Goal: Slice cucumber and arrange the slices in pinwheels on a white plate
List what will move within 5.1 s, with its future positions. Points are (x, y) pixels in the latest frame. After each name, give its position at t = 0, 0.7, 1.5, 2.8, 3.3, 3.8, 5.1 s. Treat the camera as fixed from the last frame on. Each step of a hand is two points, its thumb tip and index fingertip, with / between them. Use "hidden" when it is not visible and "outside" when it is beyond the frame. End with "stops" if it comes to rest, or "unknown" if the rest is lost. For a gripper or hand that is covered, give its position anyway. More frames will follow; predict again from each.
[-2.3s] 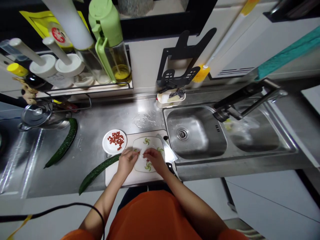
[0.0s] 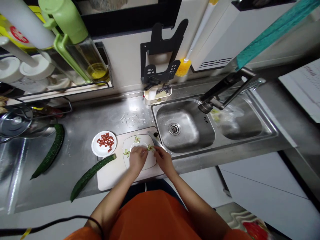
left hand: (146, 151)/(147, 152) (136, 163)/(138, 159) (136, 164)/(137, 163) (138, 166)/(140, 166) (138, 167)/(140, 166) (136, 167)/(138, 165) (124, 165)/(122, 158)
right hand: (155, 152)/(153, 148) (144, 148)/(138, 151) (141, 159)/(140, 155) (143, 164)/(142, 166) (142, 164)/(141, 166) (143, 163)/(142, 166) (154, 151)/(154, 152)

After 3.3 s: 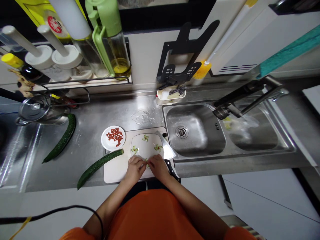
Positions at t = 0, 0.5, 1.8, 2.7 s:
white square plate with cucumber pinwheels: (146, 150) (146, 150) (146, 151) (136, 145)
left hand: (145, 164)/(147, 164) (143, 164)/(145, 163) (133, 161)/(130, 154) (119, 158)/(118, 150)
right hand: (149, 162)/(148, 165) (150, 162)/(149, 164) (163, 151)/(163, 152) (151, 149)/(155, 140)

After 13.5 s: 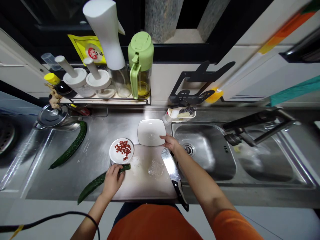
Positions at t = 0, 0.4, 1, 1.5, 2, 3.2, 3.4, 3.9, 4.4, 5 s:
long cucumber with cut end: (101, 179) (101, 179) (101, 179) (102, 179) (124, 182) (129, 177) (131, 176) (133, 174) stops
kitchen knife with black handle: (174, 175) (174, 175) (174, 175) (174, 174) (171, 173) (157, 167) (159, 171) (160, 180) stops
left hand: (123, 172)/(123, 168) (123, 172)/(123, 168) (121, 173)/(122, 168) (118, 174)/(118, 166) (139, 175)/(141, 166) (149, 168)/(154, 163) stops
right hand: (160, 137)/(159, 132) (159, 137)/(162, 136) (162, 139)/(167, 135) (172, 186)/(172, 178) (174, 188)/(172, 178) (162, 179)/(157, 168) (166, 186)/(159, 175) (171, 199)/(161, 183) (172, 201)/(161, 184) (172, 196)/(161, 185)

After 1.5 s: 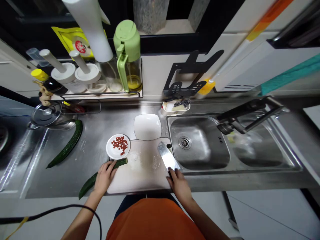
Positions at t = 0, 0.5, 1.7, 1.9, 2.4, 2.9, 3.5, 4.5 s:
long cucumber with cut end: (100, 174) (122, 175) (127, 170) (129, 169) (130, 167) stops
kitchen knife with black handle: (170, 165) (168, 165) (154, 160) (156, 164) (157, 172) (157, 173) (157, 172) (157, 169)
left hand: (116, 169)/(116, 161) (136, 168)/(138, 160) (146, 161)/(150, 156) stops
right hand: (169, 177)/(169, 169) (171, 178)/(169, 169) (159, 171)/(154, 161) (163, 177)/(156, 167) (168, 188)/(158, 174) (169, 190)/(158, 176) (169, 186)/(158, 176) (166, 182)/(157, 173)

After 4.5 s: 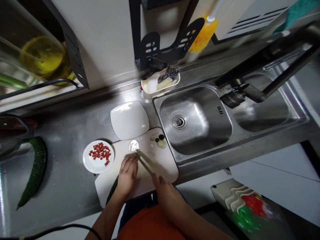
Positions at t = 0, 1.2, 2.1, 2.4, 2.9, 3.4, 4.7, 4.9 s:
right hand: (163, 187)/(152, 176) (167, 191)/(154, 177) (169, 195)/(155, 180) (168, 194)/(154, 180) (165, 191)/(154, 179) (162, 187)/(151, 177) (165, 193)/(154, 181) (166, 194)/(154, 180)

